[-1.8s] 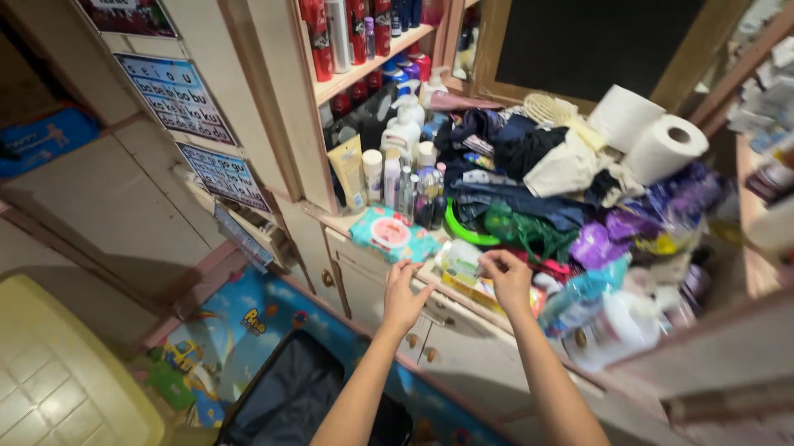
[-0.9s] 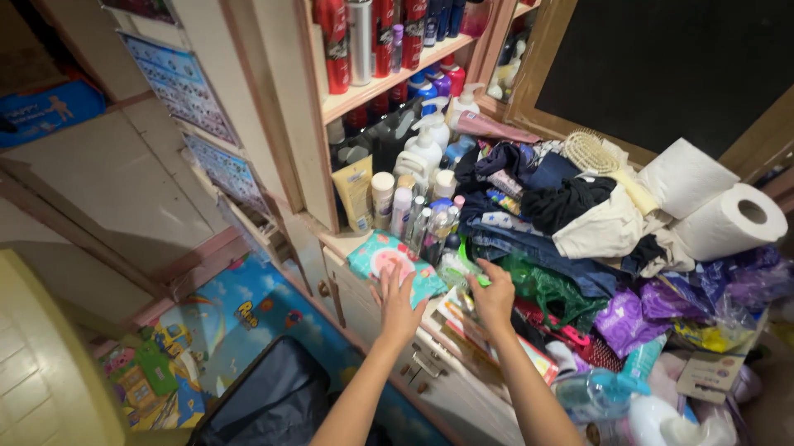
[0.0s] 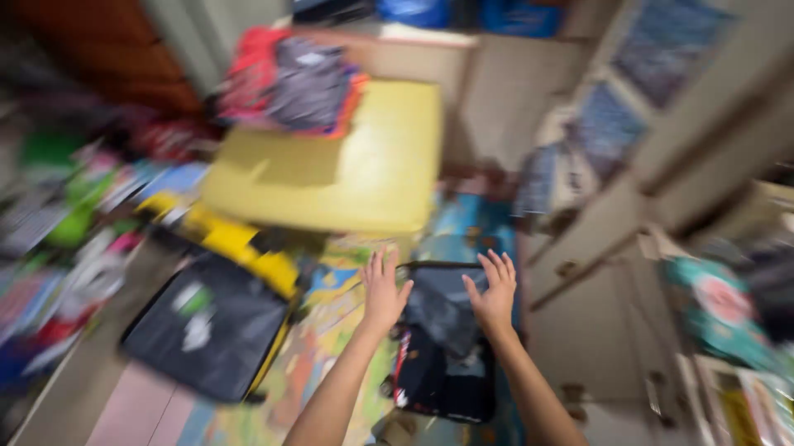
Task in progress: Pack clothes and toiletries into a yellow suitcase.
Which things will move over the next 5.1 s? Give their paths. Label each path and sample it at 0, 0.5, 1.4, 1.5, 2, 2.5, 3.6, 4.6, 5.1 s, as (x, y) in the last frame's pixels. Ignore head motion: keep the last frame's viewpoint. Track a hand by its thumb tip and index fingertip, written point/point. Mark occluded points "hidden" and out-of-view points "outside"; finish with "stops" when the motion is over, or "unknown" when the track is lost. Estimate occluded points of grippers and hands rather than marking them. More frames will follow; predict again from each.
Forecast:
white Dove soap boxes: (197, 331) (197, 331) (197, 331) (197, 331) (197, 331) (213, 329) (186, 319) (171, 260) (269, 308)
left hand: (411, 284)/(394, 251) (207, 355)/(168, 336) (134, 356)/(109, 340) (147, 353)/(124, 339) (203, 348)/(190, 336) (220, 325)/(199, 319) (181, 331)/(180, 314) (177, 267)/(189, 250) (273, 304)/(301, 279)
right hand: (465, 278)/(481, 256) (263, 318)/(260, 284) (168, 334)/(150, 301) (177, 335)/(162, 303) (207, 346)/(203, 316) (211, 349)/(214, 322) (202, 325)/(202, 307) (188, 288)/(190, 246) (277, 342)/(302, 296)

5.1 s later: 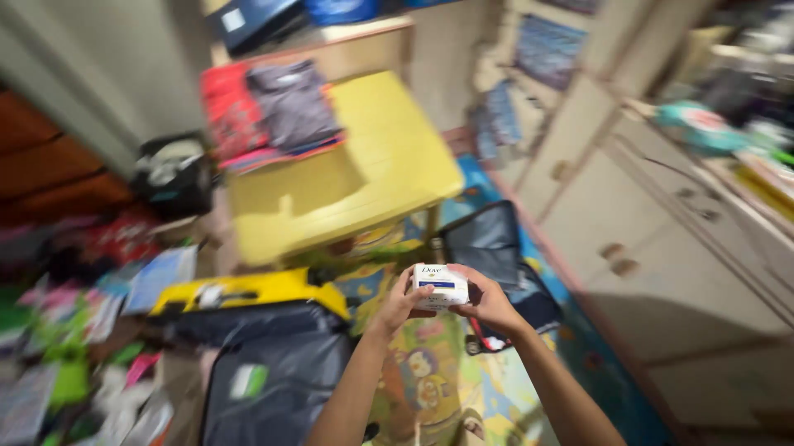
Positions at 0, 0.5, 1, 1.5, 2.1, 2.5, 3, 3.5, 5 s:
white Dove soap boxes: (440, 285) (681, 250) (767, 205) (766, 122) (704, 104) (722, 93) stops
left hand: (429, 287)/(422, 265) (659, 248)/(650, 231) (737, 210)/(734, 193) (673, 157)/(657, 135) (675, 144)/(662, 116) (669, 124)/(654, 98) (543, 168)/(518, 152) (402, 340)/(364, 337) (269, 413)/(247, 408)
right hand: (452, 311)/(448, 269) (673, 282)/(683, 237) (751, 235)/(782, 198) (740, 152)/(778, 124) (690, 126)/(717, 100) (690, 128)/(700, 101) (574, 169)/(572, 143) (428, 291)/(409, 262) (280, 400)/(265, 382)

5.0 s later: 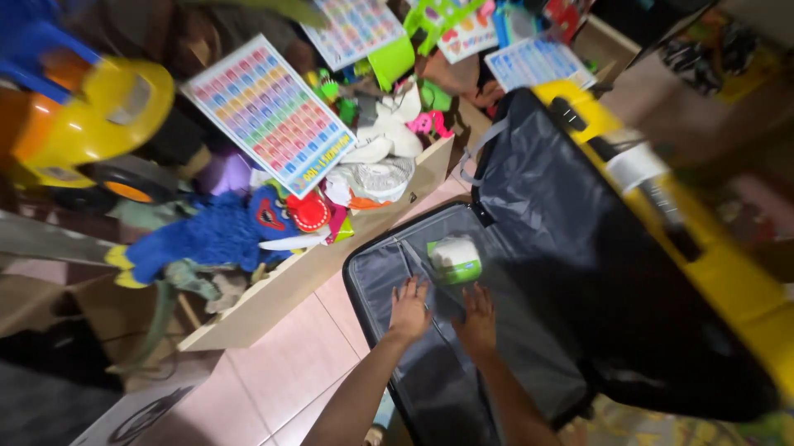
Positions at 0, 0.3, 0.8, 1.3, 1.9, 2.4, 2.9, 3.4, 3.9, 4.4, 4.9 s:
green-wrapped tissue roll: (455, 260) (455, 260) (455, 260) (457, 254) (427, 284) (460, 294) (589, 342) outside hidden hidden hidden
left hand: (431, 313)/(425, 280) (428, 306)/(428, 289) (446, 300)/(450, 282) (442, 292)/(449, 272) (431, 273)/(420, 254) (450, 271)/(453, 271) (564, 305)/(543, 285) outside unknown
right hand: (451, 319)/(466, 288) (440, 306)/(447, 290) (449, 302)/(460, 280) (444, 303)/(465, 277) (443, 290)/(444, 297) (480, 287)/(476, 276) (632, 356)/(593, 309) outside unknown

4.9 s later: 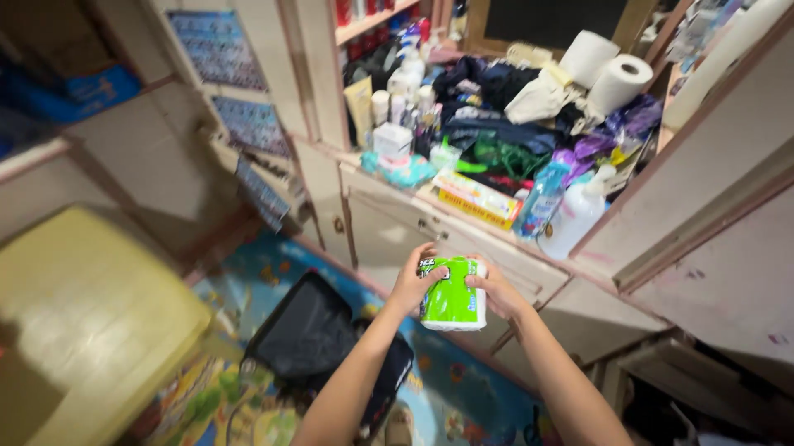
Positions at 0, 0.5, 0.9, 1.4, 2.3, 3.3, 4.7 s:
green-wrapped tissue roll: (453, 292) (487, 177) (495, 149) (498, 154) (507, 164) hidden hidden
left hand: (445, 269)/(434, 244) (453, 212)/(446, 196) (468, 215)/(467, 194) (471, 211)/(467, 186) (366, 247)/(344, 221) outside outside
right hand: (465, 278)/(458, 258) (485, 191)/(509, 170) (481, 172)/(509, 154) (481, 180)/(513, 154) (388, 242)/(395, 206) outside outside

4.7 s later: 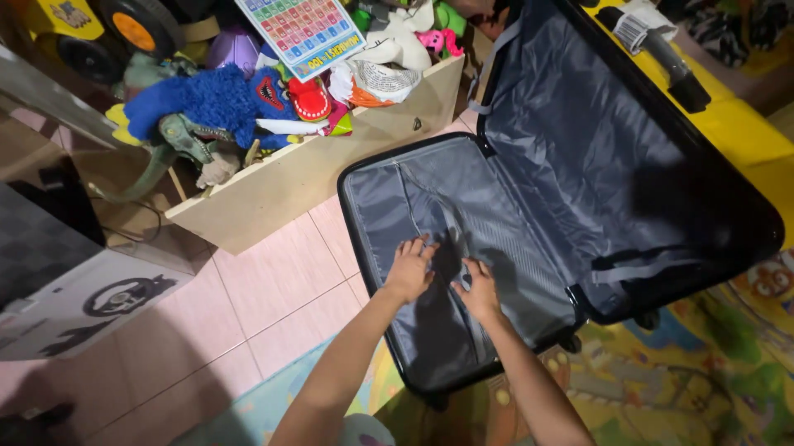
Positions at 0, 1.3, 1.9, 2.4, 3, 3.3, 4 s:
left hand: (431, 275)/(437, 242) (397, 187)/(396, 164) (389, 182)/(397, 167) (403, 194)/(412, 179) (427, 240)/(443, 225) (450, 281)/(471, 269) (472, 333)/(500, 322)
right hand: (453, 282)/(464, 255) (415, 176)/(423, 158) (404, 167)/(407, 163) (417, 200)/(416, 199) (449, 262)/(451, 266) (472, 311)/(472, 310) (511, 350)/(517, 343)

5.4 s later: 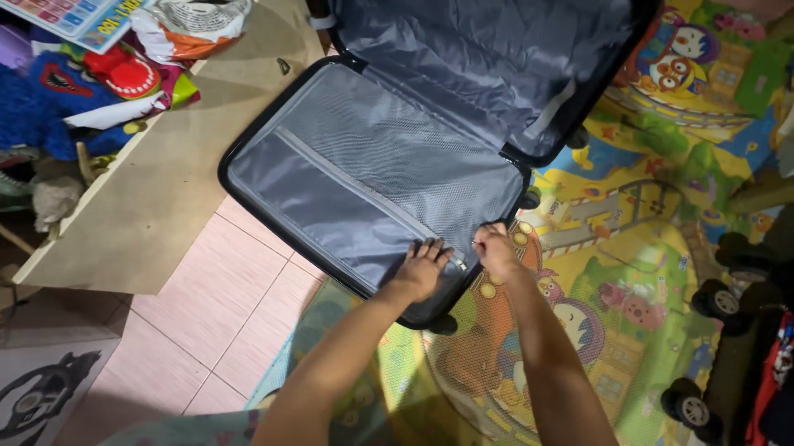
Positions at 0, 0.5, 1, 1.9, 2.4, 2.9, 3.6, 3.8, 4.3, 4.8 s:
yellow suitcase's gray zippered divider: (375, 186) (375, 186) (375, 186) (375, 186) (375, 186) (375, 186) (390, 192) (393, 192) (400, 202) (405, 211)
left hand: (436, 275)/(451, 248) (441, 292)/(459, 262) (453, 290)/(455, 289) (417, 314)/(410, 295) (426, 310)/(424, 304) (405, 293)/(402, 287) (344, 254)/(347, 251) (337, 254)/(341, 253) (275, 218)/(273, 217) (247, 232)/(249, 232)
right hand: (476, 246)/(477, 244) (451, 293)/(450, 289) (461, 281)/(461, 277) (432, 304)/(421, 292) (429, 309)/(424, 294) (426, 309)/(423, 304) (340, 264)/(342, 252) (356, 267)/(354, 257) (288, 227)/(289, 205) (331, 248)/(332, 247)

